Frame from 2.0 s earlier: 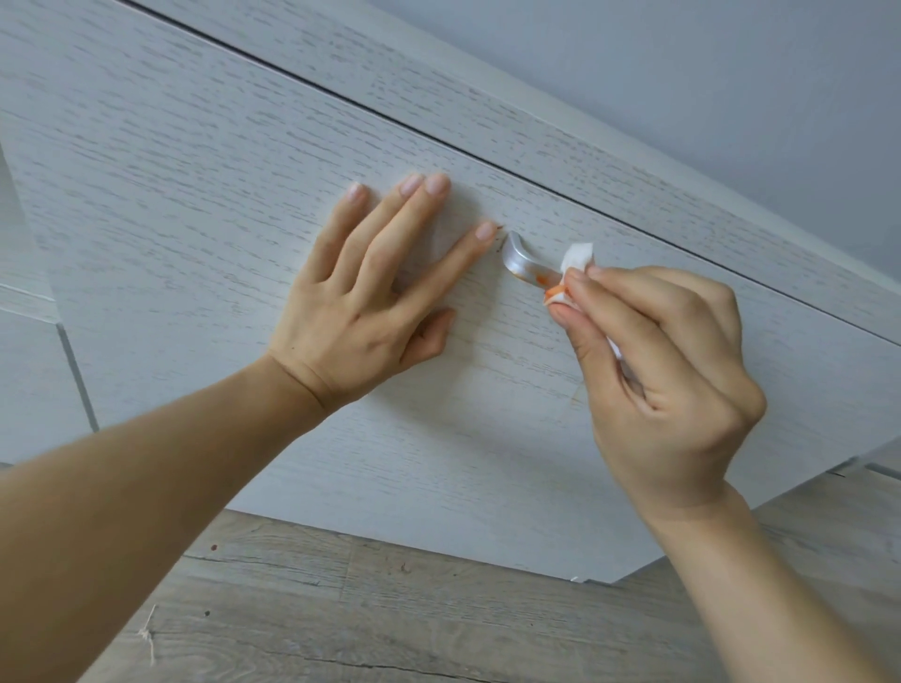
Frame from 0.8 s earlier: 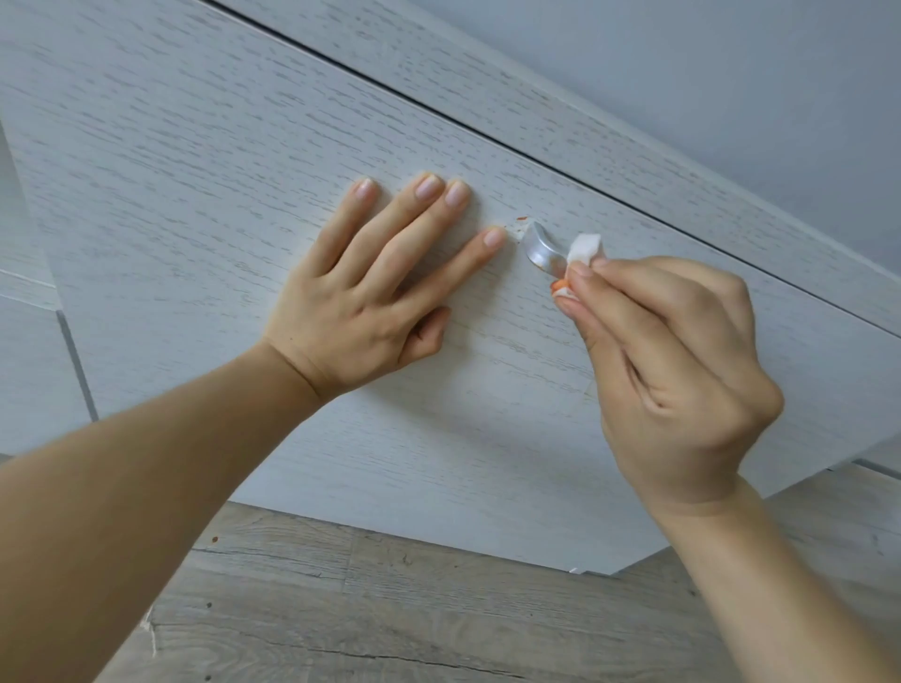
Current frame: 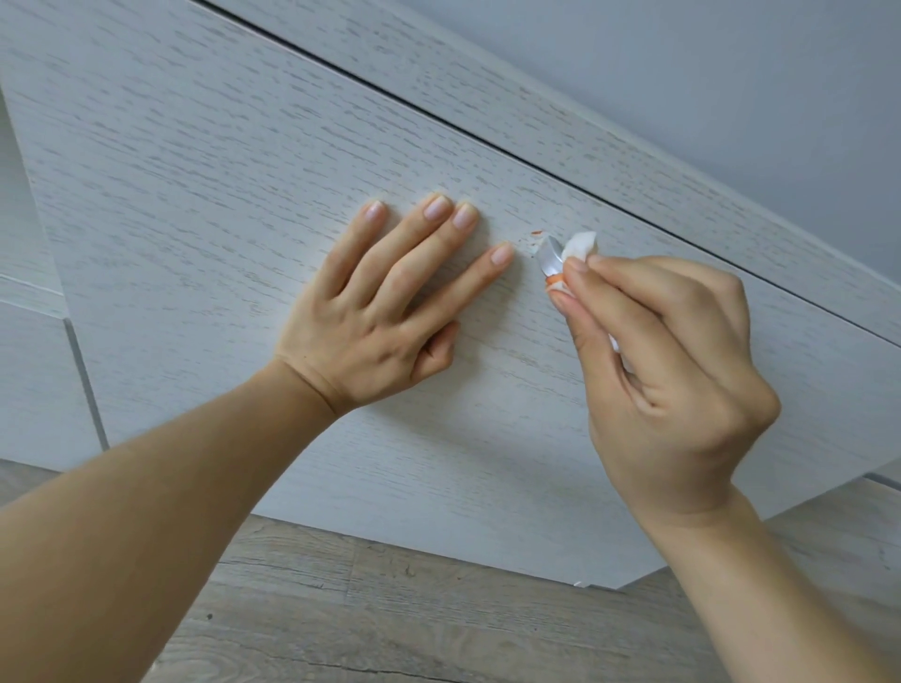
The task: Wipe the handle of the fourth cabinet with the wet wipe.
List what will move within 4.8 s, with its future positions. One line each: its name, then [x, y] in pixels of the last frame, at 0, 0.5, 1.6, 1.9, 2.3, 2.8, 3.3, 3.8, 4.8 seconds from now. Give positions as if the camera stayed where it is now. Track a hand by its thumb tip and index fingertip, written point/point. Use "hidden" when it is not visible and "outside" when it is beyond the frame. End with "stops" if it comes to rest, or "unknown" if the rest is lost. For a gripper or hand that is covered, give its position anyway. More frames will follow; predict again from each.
white wet wipe with orange stains: [570, 262] [575, 264] [536, 267] [549, 251] [579, 259] [552, 252] [645, 295] [697, 316] [584, 326]
left hand: [452, 303]/[495, 223] [447, 302]/[495, 222] [449, 302]/[496, 223] [448, 302]/[494, 225] [449, 305]/[494, 227] [448, 305]/[495, 227] [447, 308]/[491, 223] [453, 311]/[485, 222] [427, 300]/[479, 228]
right hand: [589, 272]/[592, 258] [588, 271]/[593, 259] [543, 227]/[532, 230] [561, 241]/[557, 231] [590, 270]/[599, 252] [571, 263]/[575, 247] [658, 307]/[672, 292] [701, 335]/[743, 309] [594, 326]/[595, 317]

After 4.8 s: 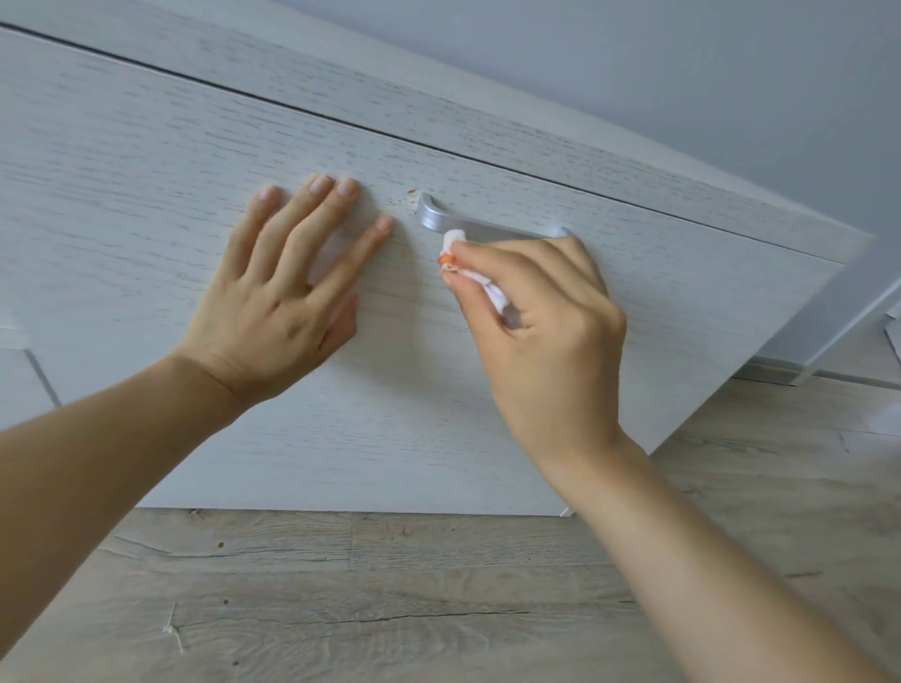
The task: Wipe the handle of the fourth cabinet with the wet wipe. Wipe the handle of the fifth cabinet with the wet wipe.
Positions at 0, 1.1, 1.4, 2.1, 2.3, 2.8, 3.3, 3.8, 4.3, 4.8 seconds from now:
white wet wipe with orange stains: [458, 259] outside hidden outside outside outside outside outside outside outside
right hand: [465, 257]/[465, 251] outside unknown

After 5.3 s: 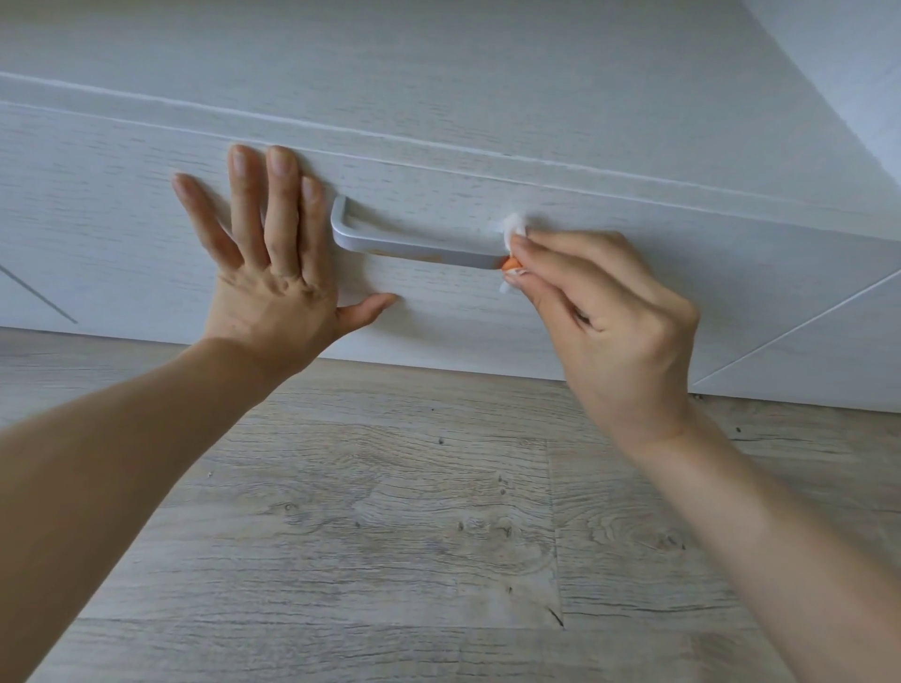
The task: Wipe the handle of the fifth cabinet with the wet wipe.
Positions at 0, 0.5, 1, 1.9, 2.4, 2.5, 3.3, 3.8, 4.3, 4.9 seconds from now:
white wet wipe with orange stains: [512, 251] [508, 248] [498, 245] [486, 244] [516, 238] [512, 241] [497, 249] [503, 249] [479, 244] [494, 236]
right hand: [533, 256]/[537, 225] [530, 242]/[533, 223] [513, 239]/[510, 239] [510, 241]/[508, 222] [545, 237]/[538, 227] [534, 240]/[527, 231] [513, 253]/[509, 232] [522, 237]/[515, 241] [500, 242]/[492, 240] [505, 240]/[501, 230]

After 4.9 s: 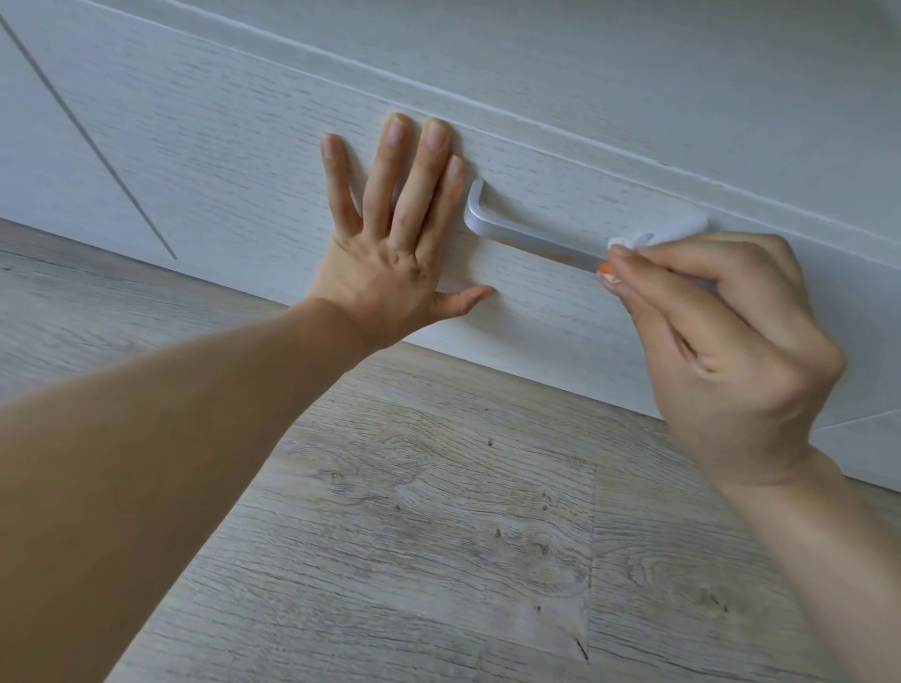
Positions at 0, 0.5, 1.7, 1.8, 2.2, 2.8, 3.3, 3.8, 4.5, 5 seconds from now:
white wet wipe with orange stains: [628, 246] [596, 245] [557, 239] [533, 226] [525, 224] [501, 221] [488, 216] [483, 215] [501, 216] [448, 194]
left hand: [499, 280]/[442, 144] [500, 278]/[442, 140] [481, 266]/[444, 146] [480, 266]/[447, 147] [476, 263]/[448, 146] [455, 260]/[436, 157] [454, 262]/[434, 159] [432, 243]/[426, 147] [453, 258]/[425, 147] [453, 259]/[432, 152]
right hand: [639, 252]/[638, 241] [614, 249]/[602, 251] [569, 236]/[560, 236] [554, 232]/[544, 231] [545, 229]/[539, 223] [526, 223]/[515, 225] [505, 214]/[494, 219] [503, 212]/[493, 215] [518, 216]/[509, 213] [468, 191]/[458, 199]

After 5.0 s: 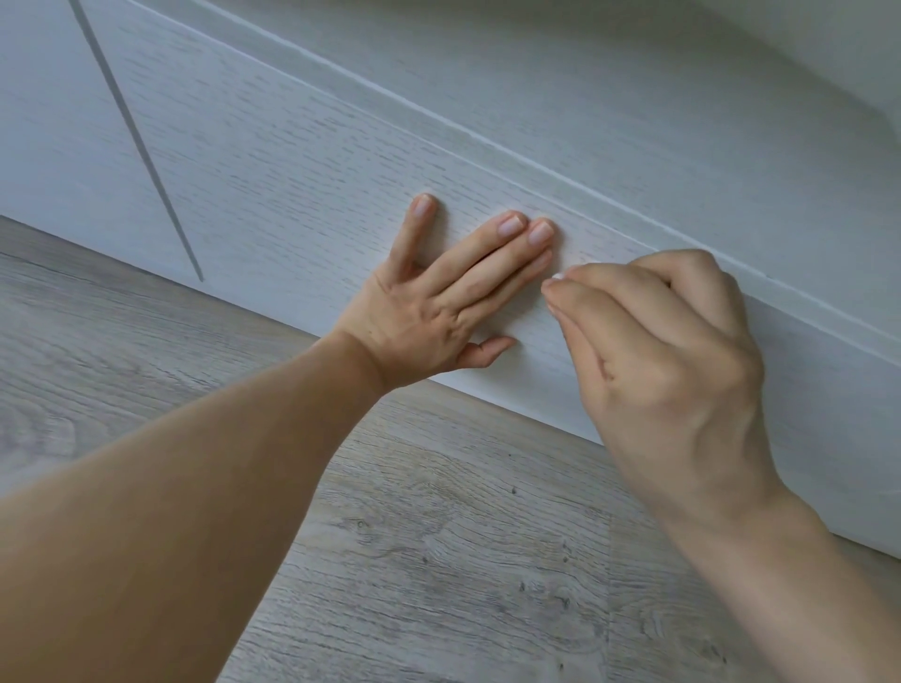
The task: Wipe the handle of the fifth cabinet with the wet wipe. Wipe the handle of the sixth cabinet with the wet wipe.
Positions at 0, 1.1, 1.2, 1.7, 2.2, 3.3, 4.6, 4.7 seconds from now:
white wet wipe with orange stains: [558, 277] [657, 334] [676, 342] [797, 368] [744, 277] hidden hidden hidden
left hand: [518, 319]/[540, 230] [510, 308]/[535, 223] [503, 306]/[533, 223] [497, 297]/[563, 198] [524, 298]/[511, 201] unknown
right hand: [584, 281]/[564, 282] [677, 339]/[674, 331] [696, 347]/[693, 339] [820, 378]/[812, 369] [734, 257]/[717, 250] unknown

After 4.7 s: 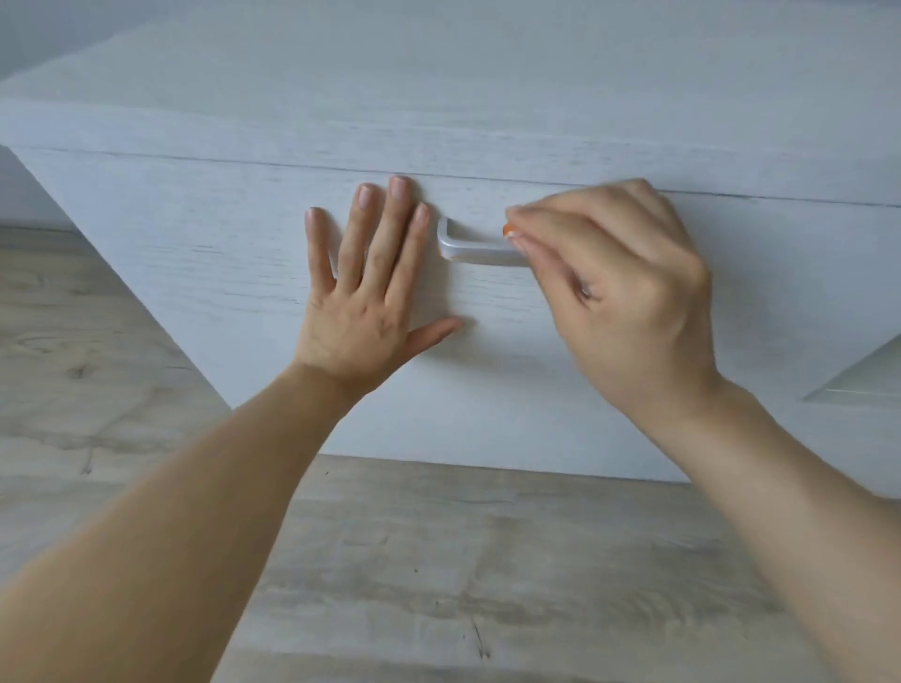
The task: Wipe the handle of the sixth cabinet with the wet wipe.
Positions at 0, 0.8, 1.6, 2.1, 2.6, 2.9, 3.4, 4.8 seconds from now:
white wet wipe with orange stains: [511, 232] [601, 248] [585, 256] [619, 269] [599, 269] [579, 255] [569, 261] [545, 259]
right hand: [549, 210]/[532, 217] [613, 253]/[617, 229] [609, 262]/[610, 240] [644, 267]/[639, 249] [631, 261]/[624, 246] [610, 251]/[610, 238] [591, 253]/[589, 246] [567, 253]/[568, 243]

